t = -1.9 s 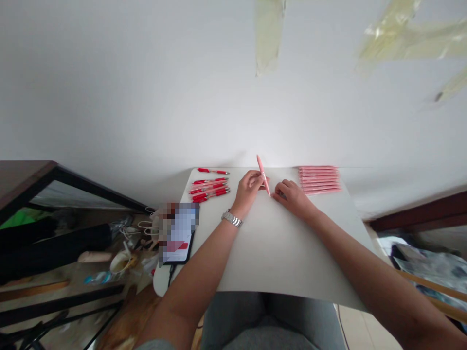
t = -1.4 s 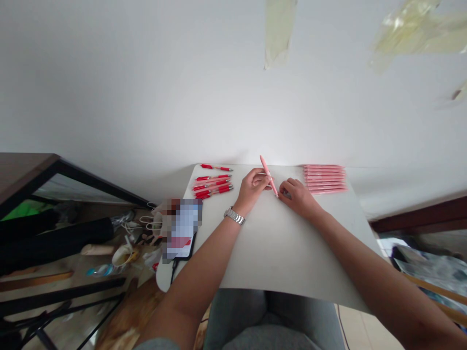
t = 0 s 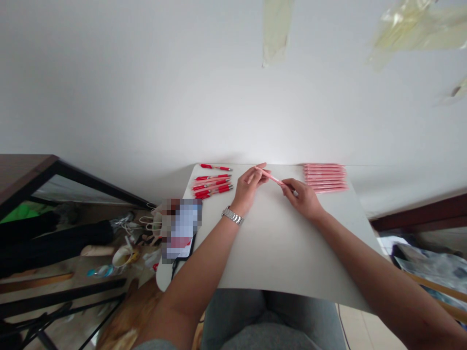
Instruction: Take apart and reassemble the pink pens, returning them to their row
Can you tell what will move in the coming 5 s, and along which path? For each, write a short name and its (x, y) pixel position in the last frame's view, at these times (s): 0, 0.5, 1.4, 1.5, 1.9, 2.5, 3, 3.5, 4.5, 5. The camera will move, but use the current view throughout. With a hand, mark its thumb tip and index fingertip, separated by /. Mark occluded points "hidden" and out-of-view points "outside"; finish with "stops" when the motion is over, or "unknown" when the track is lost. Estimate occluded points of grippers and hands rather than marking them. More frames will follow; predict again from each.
left hand: (261, 170)/(266, 167) (266, 174)/(271, 171) (265, 173)/(271, 174) (265, 173)/(271, 174) (265, 173)/(271, 174) (266, 174)/(271, 174) stops

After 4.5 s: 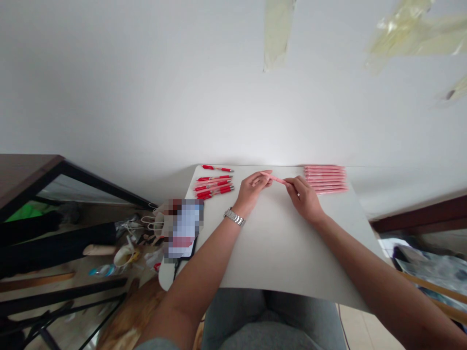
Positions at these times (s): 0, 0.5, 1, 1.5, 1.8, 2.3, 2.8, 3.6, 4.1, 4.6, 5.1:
pink pen grip section: (270, 176) (270, 177) (270, 177) (270, 177) (270, 177) (270, 177) (270, 177) (269, 177) (264, 174) (257, 171) (253, 171)
left hand: (270, 178)/(272, 172) (269, 176)/(273, 175) (269, 177)/(273, 175) (270, 177)/(273, 176) (269, 177)/(272, 175) (269, 177)/(271, 176) (269, 177)/(271, 175) (268, 176)/(271, 175) (264, 173)/(267, 172) (257, 170)/(260, 170) (255, 170)/(258, 175)

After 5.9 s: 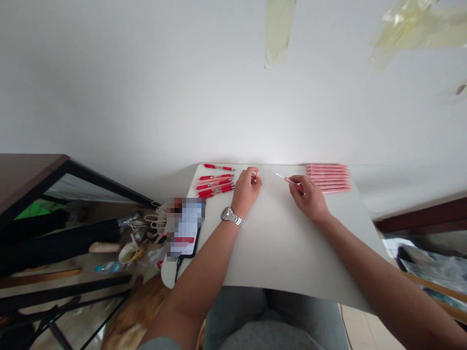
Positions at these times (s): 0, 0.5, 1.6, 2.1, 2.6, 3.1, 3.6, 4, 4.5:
pink pen grip section: (255, 177) hidden hidden hidden hidden (258, 189) stops
left hand: (259, 179)/(260, 172) (259, 183)/(260, 181) (263, 175)/(265, 173) (269, 177)/(269, 177) (271, 179)/(269, 180) (269, 177)/(267, 178) (264, 173)/(259, 174) (264, 175)/(258, 173) (259, 178)/(259, 173)
right hand: (291, 186)/(290, 181) (290, 186)/(289, 182) (288, 186)/(287, 183) (287, 188)/(285, 184) (285, 189)/(281, 182) (288, 189)/(280, 182) (290, 187)/(284, 180) stops

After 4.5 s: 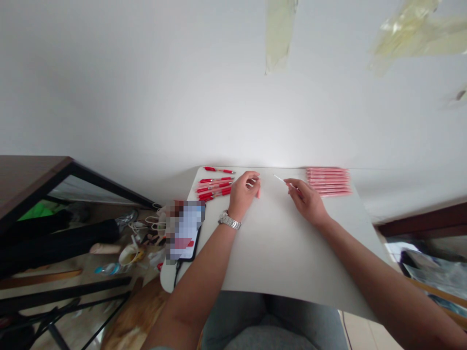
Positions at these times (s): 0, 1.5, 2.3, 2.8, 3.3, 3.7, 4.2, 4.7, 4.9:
white pen refill: (279, 179) (280, 178) (281, 178) (278, 183) (277, 185) (275, 186) (274, 185) (267, 180) (263, 179)
left hand: (259, 182)/(259, 176) (258, 185)/(258, 185) (255, 183)/(257, 182) (271, 183)/(273, 180) (279, 189)/(278, 186) (279, 190)/(276, 188) (278, 188)/(274, 186) (263, 178)/(260, 178) (259, 175)/(257, 175)

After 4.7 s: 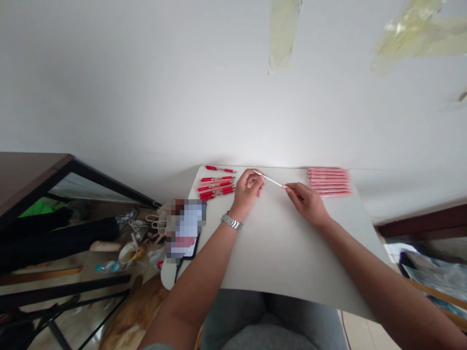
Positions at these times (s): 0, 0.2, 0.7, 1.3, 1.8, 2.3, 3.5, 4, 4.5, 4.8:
white pen refill: (269, 179) (264, 178) (257, 180) (255, 184) (254, 184) (255, 185) (255, 189) hidden hidden hidden
left hand: (265, 177)/(262, 177) (260, 174)/(258, 175) (255, 173)/(253, 171) (254, 180)/(254, 172) (256, 183)/(256, 181) (256, 184)/(256, 182) (265, 184)/(267, 177) (278, 192)/(279, 188) (274, 188)/(275, 185) (274, 187)/(274, 185)

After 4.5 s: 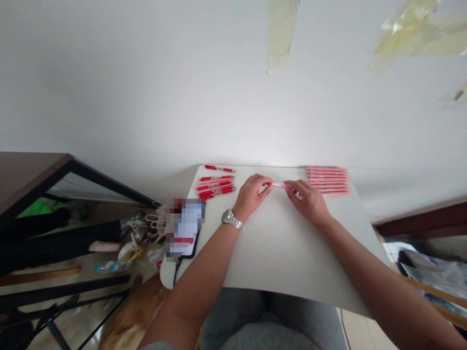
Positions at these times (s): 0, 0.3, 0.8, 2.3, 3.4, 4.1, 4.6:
small pink pen plunger: hidden hidden (267, 183) (257, 177) (263, 189) stops
left hand: (273, 187)/(273, 184) (272, 186)/(273, 184) (271, 185)/(271, 182) (257, 176)/(258, 177) stops

